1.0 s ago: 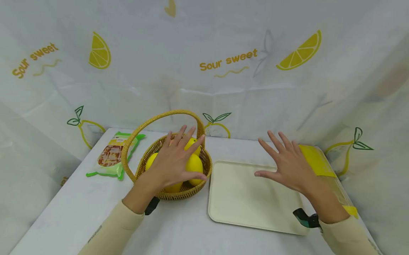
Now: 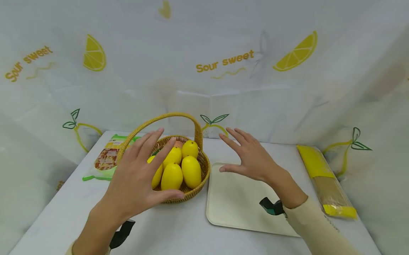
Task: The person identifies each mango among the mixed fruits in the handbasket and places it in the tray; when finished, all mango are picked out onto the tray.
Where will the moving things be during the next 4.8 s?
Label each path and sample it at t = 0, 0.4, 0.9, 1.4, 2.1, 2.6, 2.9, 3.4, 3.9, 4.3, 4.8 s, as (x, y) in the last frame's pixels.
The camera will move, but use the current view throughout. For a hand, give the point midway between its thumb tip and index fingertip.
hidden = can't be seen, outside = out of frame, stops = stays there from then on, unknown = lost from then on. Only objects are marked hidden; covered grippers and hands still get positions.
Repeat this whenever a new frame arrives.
yellow mango: (191, 171) (191, 171) (191, 171) (191, 171) (191, 171) (191, 171) (190, 172) (188, 174) (188, 168) (192, 165) (222, 155)
left hand: (183, 167) (156, 155) (125, 154) (126, 169) stops
right hand: (226, 153) (215, 147) (205, 150) (199, 157) (192, 164) (191, 168) (191, 168) (191, 170) (192, 162) (197, 158) (228, 149)

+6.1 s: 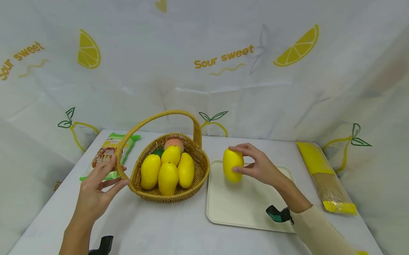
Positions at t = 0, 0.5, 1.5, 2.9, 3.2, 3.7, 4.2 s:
yellow mango: (233, 165) (231, 170) (226, 174) (224, 176) stops
right hand: (237, 160) (233, 165) (229, 165) (226, 166) (226, 166) (226, 165) (227, 157)

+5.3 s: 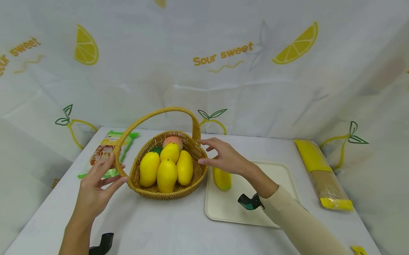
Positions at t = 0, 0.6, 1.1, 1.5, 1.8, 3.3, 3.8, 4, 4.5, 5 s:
yellow mango: (185, 168) (185, 168) (185, 168) (185, 168) (185, 168) (186, 169) (187, 169) (187, 168) (188, 162) (189, 159)
right hand: (202, 152) (195, 150) (189, 153) (185, 153) (184, 153) (180, 160) (181, 160) (182, 160) (183, 153) (180, 149)

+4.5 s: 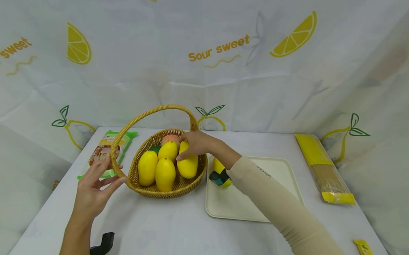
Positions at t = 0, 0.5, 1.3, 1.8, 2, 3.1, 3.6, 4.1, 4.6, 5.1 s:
yellow mango: (187, 160) (187, 157) (196, 149) (214, 147) (224, 147) (241, 157) (245, 164) stops
right hand: (182, 151) (178, 147) (186, 137) (207, 136) (217, 135) (238, 148) (242, 154) stops

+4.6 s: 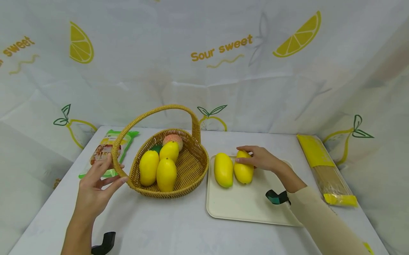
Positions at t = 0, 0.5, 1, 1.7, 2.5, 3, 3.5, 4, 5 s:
right hand: (241, 155) (242, 155) (242, 150) (229, 144) (196, 154) (180, 163) (173, 168) (168, 168) (168, 172)

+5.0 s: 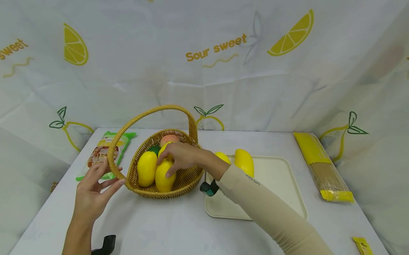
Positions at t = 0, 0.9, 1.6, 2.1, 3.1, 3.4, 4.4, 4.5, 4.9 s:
yellow mango: (166, 176) (170, 175) (171, 167) (183, 162) (214, 157) (223, 158) (266, 161) (268, 163) (267, 167)
right hand: (166, 172) (171, 169) (173, 159) (185, 151) (217, 148) (225, 151) (270, 156) (271, 157) (270, 160)

